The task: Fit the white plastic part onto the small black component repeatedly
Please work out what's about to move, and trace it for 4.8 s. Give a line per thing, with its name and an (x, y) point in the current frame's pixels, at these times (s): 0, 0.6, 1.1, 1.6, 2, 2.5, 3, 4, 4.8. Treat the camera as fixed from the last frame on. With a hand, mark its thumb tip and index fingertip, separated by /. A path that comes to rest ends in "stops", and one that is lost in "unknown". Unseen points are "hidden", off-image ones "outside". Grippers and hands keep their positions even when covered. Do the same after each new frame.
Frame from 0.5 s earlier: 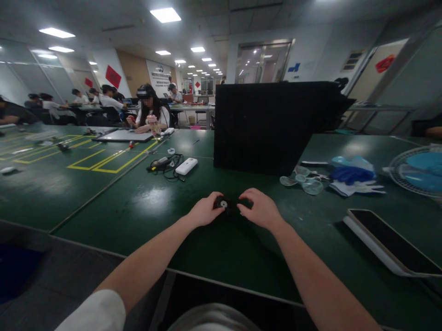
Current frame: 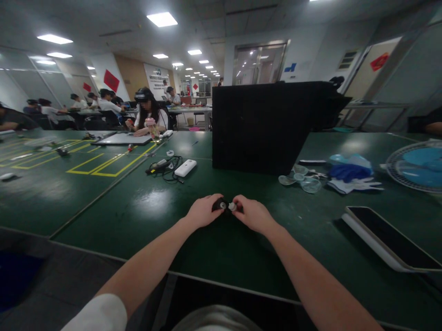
right hand: (235, 212)/(233, 205) (233, 206)/(231, 206) (232, 205)/(231, 205) (230, 207)/(231, 209) (230, 204)/(235, 211) (230, 204)/(236, 214) (229, 210)/(233, 211) (232, 206)/(235, 210) (234, 204)/(239, 210)

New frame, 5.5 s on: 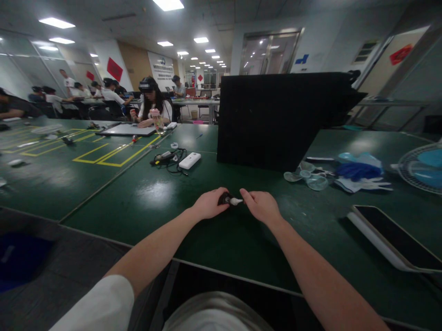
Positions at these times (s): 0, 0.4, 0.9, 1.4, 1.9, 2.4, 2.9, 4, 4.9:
small black component: (224, 198) (220, 197) (159, 187) hidden hidden hidden hidden hidden hidden
white plastic nozzle: (235, 201) (230, 200) (167, 188) (162, 189) hidden hidden hidden hidden hidden
small black component: hidden hidden hidden (155, 180) (247, 193) (210, 185) (220, 200) stops
white plastic nozzle: hidden hidden hidden hidden hidden (243, 213) (243, 213) (231, 198) (226, 202)
small white ring: hidden hidden hidden hidden hidden (233, 209) (227, 199) (224, 201) hidden
left hand: (227, 205)/(228, 194) (221, 204)/(223, 192) (157, 194)/(163, 184) (158, 178)/(151, 174) (250, 199)/(245, 188) (213, 187)/(209, 177) (223, 207)/(225, 194) stops
right hand: (240, 190)/(248, 207) (241, 189)/(247, 205) (241, 191)/(243, 206) (241, 191)/(243, 207) (265, 178)/(258, 194) (234, 211)/(233, 202) (231, 204)/(229, 203) (236, 197)/(233, 197) (234, 200)/(230, 199)

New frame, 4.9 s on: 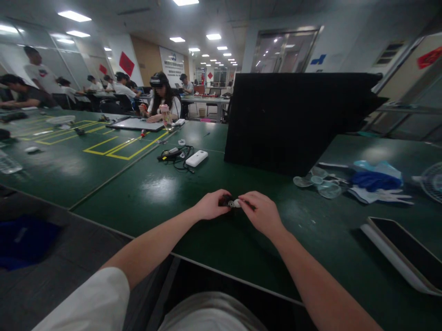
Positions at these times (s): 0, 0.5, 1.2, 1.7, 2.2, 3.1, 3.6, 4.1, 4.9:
small black component: (226, 200) (226, 202) (227, 201) (205, 191) (171, 183) hidden hidden hidden hidden
white plastic nozzle: (237, 203) (237, 204) (239, 202) (216, 191) (179, 180) hidden hidden hidden hidden
small black component: hidden hidden hidden hidden hidden (212, 180) (251, 197) (214, 177) (224, 191)
left hand: (230, 209)/(232, 196) (231, 210)/(232, 196) (232, 209)/(231, 195) (207, 197)/(207, 186) (166, 188)/(173, 180) (215, 181)/(211, 174) (255, 201)/(253, 191) (215, 178)/(213, 173) (229, 197)/(228, 185)
right hand: (242, 202)/(238, 200) (240, 200)/(243, 205) (252, 189)/(247, 197) (259, 189)/(253, 204) (254, 192)/(250, 206) (255, 192)/(251, 207) (269, 185)/(257, 195) (226, 220)/(222, 214) (239, 200)/(238, 197)

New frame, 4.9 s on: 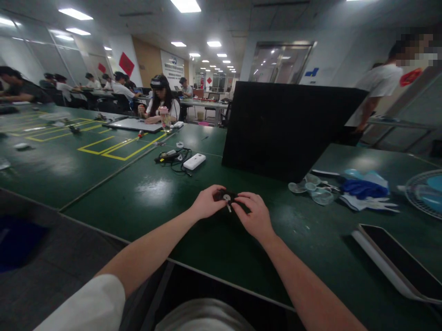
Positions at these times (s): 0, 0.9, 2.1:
small black component: (221, 195) (226, 202) (227, 206)
white plastic nozzle: (229, 208) (242, 202) (236, 209)
left hand: (226, 201)/(225, 189) (228, 209)/(229, 198) (232, 215)/(234, 204)
right hand: (236, 205)/(234, 201) (245, 198)/(245, 200) (234, 203)/(238, 211)

